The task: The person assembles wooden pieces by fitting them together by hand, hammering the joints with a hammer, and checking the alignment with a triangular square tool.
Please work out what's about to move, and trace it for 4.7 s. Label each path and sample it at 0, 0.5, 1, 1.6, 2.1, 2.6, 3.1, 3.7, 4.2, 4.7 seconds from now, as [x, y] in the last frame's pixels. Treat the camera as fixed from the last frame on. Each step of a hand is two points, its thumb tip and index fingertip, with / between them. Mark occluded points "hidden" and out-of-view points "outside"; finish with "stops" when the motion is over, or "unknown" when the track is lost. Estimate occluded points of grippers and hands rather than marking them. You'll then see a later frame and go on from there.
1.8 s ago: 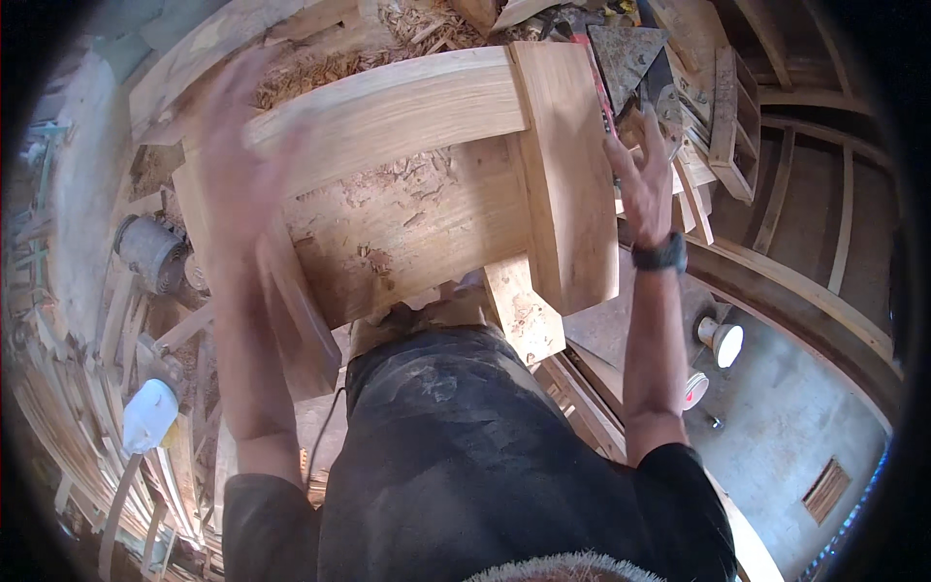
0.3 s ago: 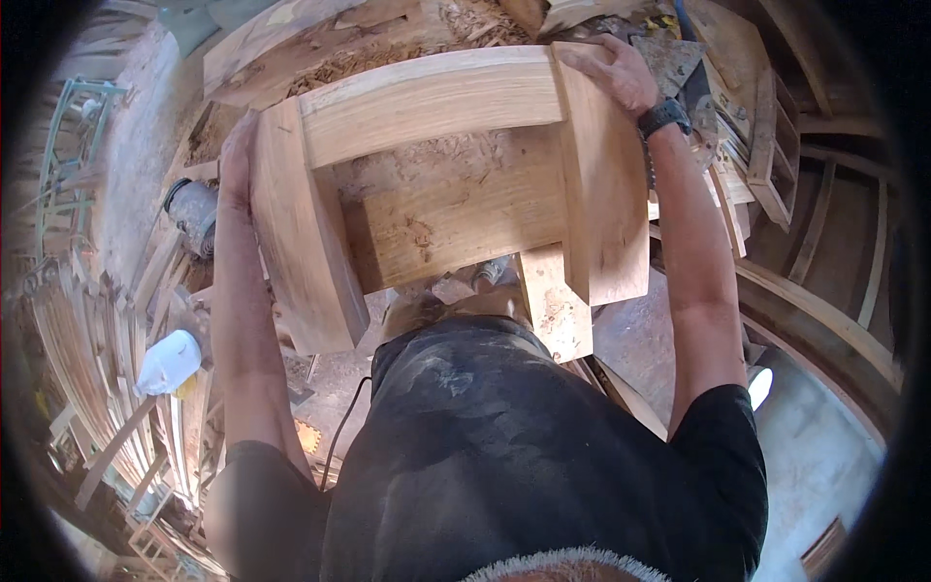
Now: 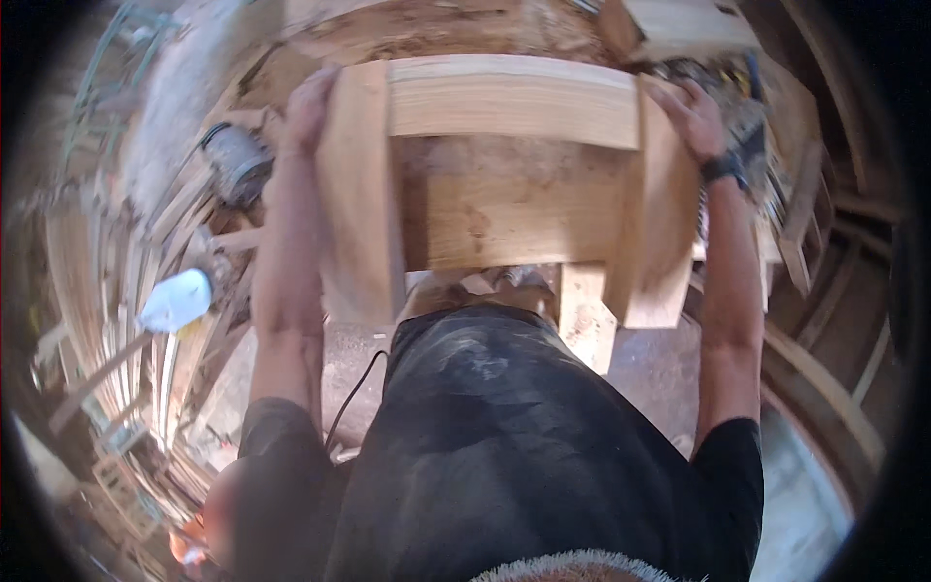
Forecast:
U-shaped wooden frame assembly: [512, 99] [521, 98] [532, 96] [531, 95] [532, 88] [528, 95] [523, 103] [522, 107] [520, 95] [519, 97]
left hand: [327, 69]/[339, 62] [351, 57]/[364, 70] [350, 71]/[366, 63] [351, 79]/[354, 72] [354, 74]/[363, 65] [364, 71]/[358, 68] [393, 150]/[323, 97] [389, 165]/[319, 109] [397, 156]/[321, 111] [376, 154]/[318, 109]
right hand: [653, 90]/[668, 82] [659, 93]/[671, 84] [668, 90]/[691, 71] [664, 91]/[686, 83] [666, 89]/[686, 83] [666, 92]/[687, 83] [673, 95]/[688, 82] [668, 89]/[679, 71] [662, 87]/[679, 80] [664, 88]/[679, 85]

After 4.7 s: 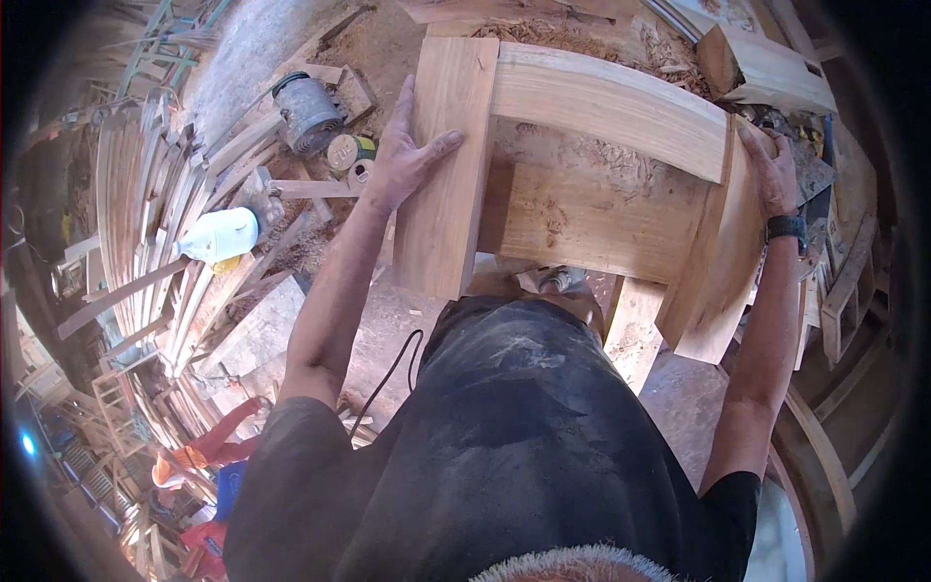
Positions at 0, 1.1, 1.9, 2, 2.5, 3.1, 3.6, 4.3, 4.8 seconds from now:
U-shaped wooden frame assembly: [614, 105] [622, 99] [594, 93] [648, 111] [609, 95] [614, 98] [613, 96] [608, 102] [618, 104]
left hand: [465, 130]/[409, 74] [468, 126]/[422, 69] [451, 102]/[420, 68] [470, 94]/[442, 61] [448, 91]/[408, 54] [615, 140]/[639, 57] unknown
right hand: [745, 126]/[757, 125] [749, 129]/[770, 123] [757, 134]/[758, 114] [770, 155]/[766, 134] [762, 137]/[771, 121] [744, 167]/[749, 148] [739, 163]/[744, 152] [797, 226]/[809, 210] [812, 300]/[818, 297]

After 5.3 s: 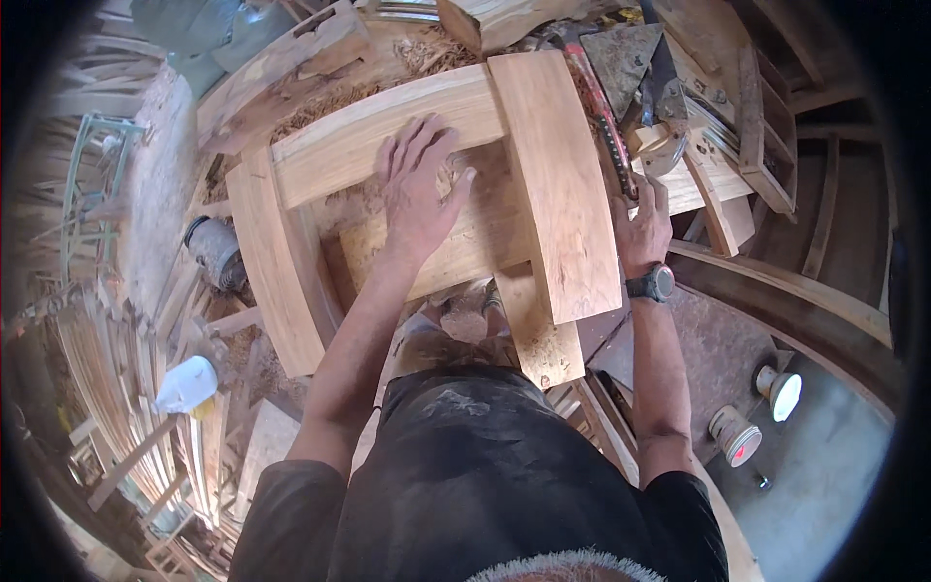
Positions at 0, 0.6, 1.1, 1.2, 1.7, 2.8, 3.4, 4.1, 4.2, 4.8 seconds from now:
left hand: [464, 172]/[454, 127] [413, 231]/[398, 201] [262, 188]/[254, 186] [263, 187]/[253, 186] [260, 174]/[243, 185] [228, 170]/[219, 189] [231, 171]/[224, 181] [227, 174]/[224, 164] [258, 168]/[255, 157] [414, 175]/[416, 163]
right hand: [618, 194]/[633, 169] [633, 174]/[645, 157] [550, 116]/[560, 109] [545, 119]/[558, 118] [558, 118]/[556, 88] [517, 44]/[519, 49] [523, 40]/[531, 54] [749, 103]/[751, 96] [762, 133]/[765, 131] [766, 160]/[766, 156]

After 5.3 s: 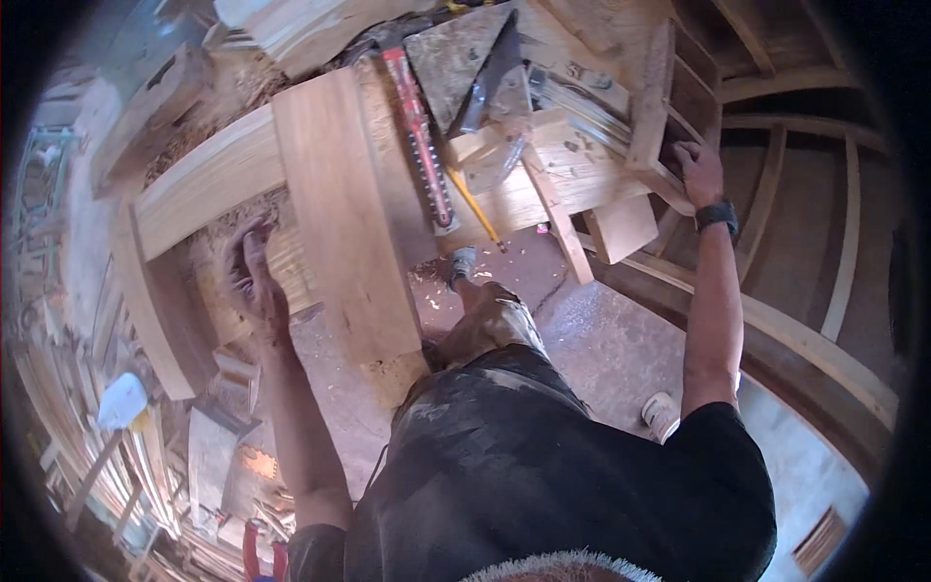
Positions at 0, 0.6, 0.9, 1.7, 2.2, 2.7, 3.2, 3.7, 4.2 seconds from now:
red-handled claw hammer: [416, 128] [416, 128] [416, 128] [444, 49] [394, 193] [239, 257] [224, 137] [223, 149] [201, 189]
left hand: [249, 230]/[259, 213] [291, 225]/[298, 209] [295, 250]/[300, 235] [280, 390]/[280, 379] [332, 400]/[336, 397] [302, 389]/[306, 385] [263, 396]/[268, 392] [192, 306]/[197, 300] [163, 245]/[169, 243]
right hand: [676, 145]/[675, 142] [570, 121]/[584, 97] [431, 139]/[431, 95] [453, 62]/[456, 53] [398, 208]/[399, 169] [242, 263]/[259, 257] [222, 148]/[249, 133] [229, 163]/[245, 132] [214, 196]/[212, 161]

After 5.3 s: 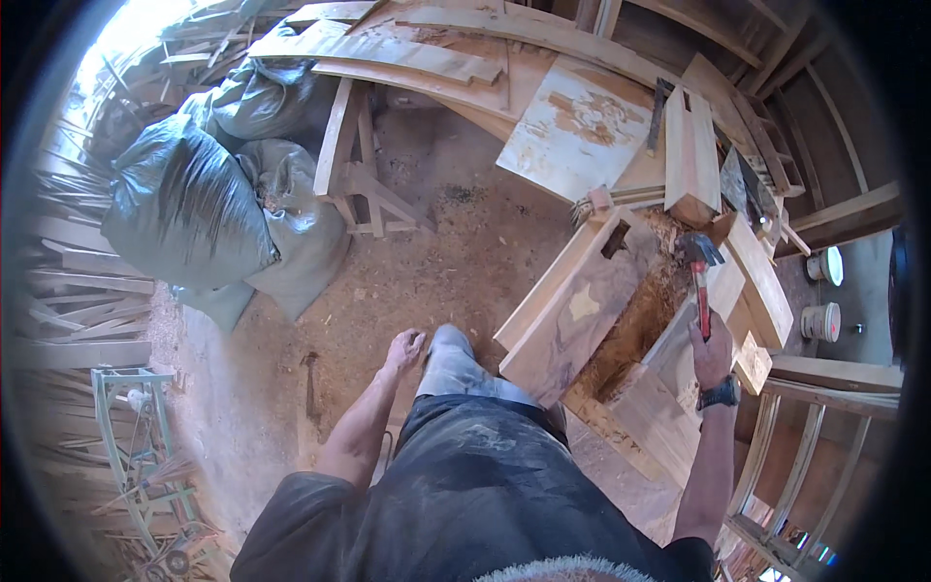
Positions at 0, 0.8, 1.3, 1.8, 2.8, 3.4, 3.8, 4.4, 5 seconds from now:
red-handled claw hammer: [703, 303] [637, 248] [627, 257] [631, 268] [621, 266] [624, 259] [622, 253] [622, 261] [611, 263]
long wooden plank with a knot: [560, 41] [560, 41] [558, 58] [562, 29] [531, 56] stops
short wooden board with tenon: hidden hidden hidden [570, 50] [570, 50] [564, 47] [542, 33] [526, 29] [526, 29]
left hand: [424, 329]/[422, 332] [448, 75]/[443, 54] [456, 25]/[463, 35] outside [452, 39]/[463, 57] [517, 54]/[524, 34] [495, 37]/[500, 30] [475, 29]/[479, 31] [530, 46]/[540, 47]
right hand: [691, 324]/[701, 306] [618, 260]/[643, 244] [611, 266]/[629, 262] [616, 275]/[633, 275] [601, 267]/[620, 280] [600, 263]/[625, 265] [599, 251]/[629, 257] [600, 261]/[631, 265] [593, 267]/[617, 262]

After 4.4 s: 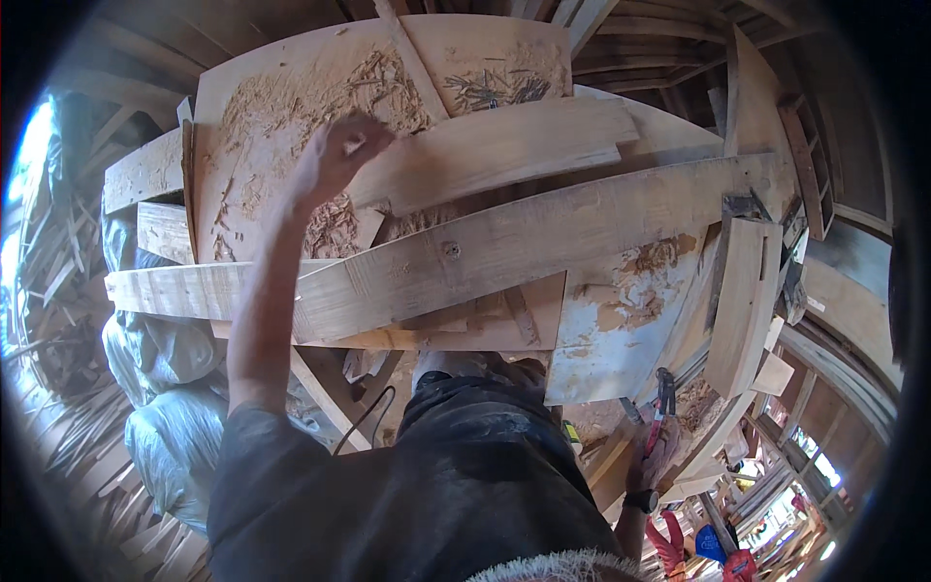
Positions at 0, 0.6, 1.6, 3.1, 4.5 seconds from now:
red-handled claw hammer: [658, 422] [649, 434] [609, 470] [638, 531] [730, 467]
left hand: [391, 144]/[398, 133] [488, 97]/[502, 85] [423, 24]/[422, 21] [689, 427]/[693, 416] [674, 416]/[674, 404]
right hand: [641, 434]/[664, 417] [635, 444]/[653, 430] [599, 474]/[614, 470] [629, 527]/[629, 526] [717, 471]/[720, 467]

